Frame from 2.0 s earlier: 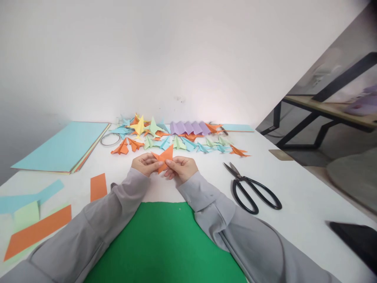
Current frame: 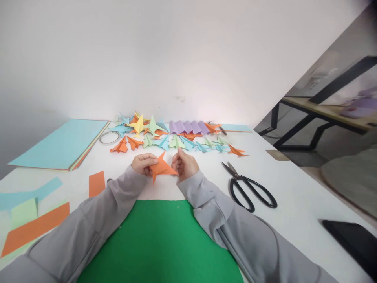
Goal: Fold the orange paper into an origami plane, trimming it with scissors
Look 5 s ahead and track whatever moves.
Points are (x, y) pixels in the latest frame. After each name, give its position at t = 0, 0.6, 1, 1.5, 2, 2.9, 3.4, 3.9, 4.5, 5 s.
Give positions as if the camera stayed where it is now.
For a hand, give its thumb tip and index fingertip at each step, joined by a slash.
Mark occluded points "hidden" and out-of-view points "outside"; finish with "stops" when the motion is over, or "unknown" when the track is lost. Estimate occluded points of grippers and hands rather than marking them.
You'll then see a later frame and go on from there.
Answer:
orange origami paper plane: (162, 167) (163, 167) (162, 162) (161, 157) (161, 157) (164, 158) (163, 158) (165, 157) stops
black-handled scissors: (244, 182) (244, 182) (244, 182) (244, 182) (244, 182) (238, 182) (197, 177) (191, 197) stops
left hand: (159, 161)/(156, 161) (165, 167)/(165, 163) (164, 162)/(162, 161) (162, 159)/(160, 158) (162, 156)/(159, 156) (165, 158)/(162, 154) (161, 156)/(149, 140) (169, 162)/(164, 156) (171, 164)/(166, 158) (171, 165)/(167, 158)
right hand: (176, 145)/(174, 161) (168, 153)/(171, 169) (162, 159)/(168, 167) (159, 165)/(165, 170) (167, 170)/(171, 174) (240, 187)/(248, 181) (192, 174)/(188, 165) (185, 190)/(179, 187) (182, 191)/(178, 187) (180, 192)/(177, 188)

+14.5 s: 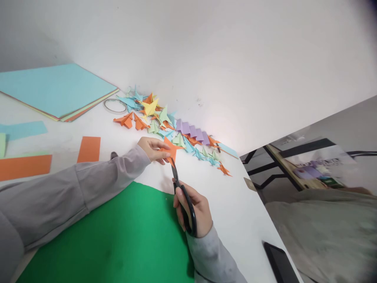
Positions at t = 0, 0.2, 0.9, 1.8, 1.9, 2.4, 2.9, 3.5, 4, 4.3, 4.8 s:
black-handled scissors: (180, 193) (181, 194) (180, 193) (180, 195) (180, 194) (180, 194) (181, 194) (181, 194) (181, 194) (181, 195) (194, 181)
right hand: (176, 188)/(171, 180) (177, 187)/(170, 180) (174, 188)/(169, 181) (174, 188)/(169, 182) (174, 188)/(170, 181) (173, 188)/(169, 182) (174, 188)/(169, 183) (173, 190)/(168, 184) (175, 189)/(169, 183) (174, 189)/(168, 185) (190, 185)/(195, 175)

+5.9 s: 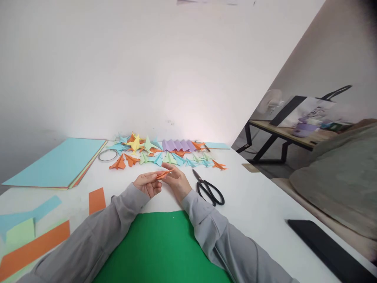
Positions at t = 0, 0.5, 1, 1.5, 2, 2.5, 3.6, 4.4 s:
orange origami paper plane: (162, 175) (166, 173) (166, 177) (168, 179) (170, 182) (167, 180) stops
left hand: (158, 174)/(161, 171) (158, 178)/(155, 167) (165, 185)/(167, 179) (166, 187)/(166, 182) (169, 182)/(167, 185) (168, 178)/(163, 182) (170, 177)/(159, 182) (171, 181)/(161, 179)
right hand: (162, 175)/(163, 164) (170, 170)/(171, 170) (168, 172)/(166, 166) (167, 177)/(164, 171) (170, 184)/(166, 179) (166, 183)/(165, 179) (166, 187)/(165, 182) (166, 187)/(166, 181)

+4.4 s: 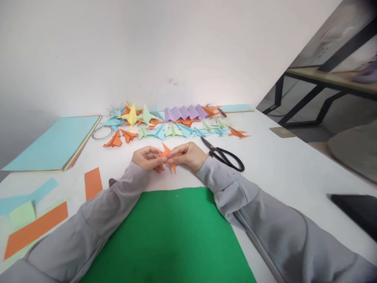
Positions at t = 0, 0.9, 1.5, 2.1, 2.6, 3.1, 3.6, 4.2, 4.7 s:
orange origami paper plane: (168, 156) (163, 149) stops
left hand: (171, 157)/(161, 155) (166, 151)/(154, 152) (166, 152)/(155, 153) (166, 154)/(157, 152) (169, 154)/(159, 152) (168, 159)/(158, 150) stops
right hand: (167, 163)/(167, 157) (160, 154)/(167, 157) (163, 152)/(166, 159) (163, 157)/(165, 159) (162, 158)/(169, 160) (164, 160)/(166, 161) (163, 158)/(170, 162) (163, 154)/(170, 161) (162, 155)/(169, 160)

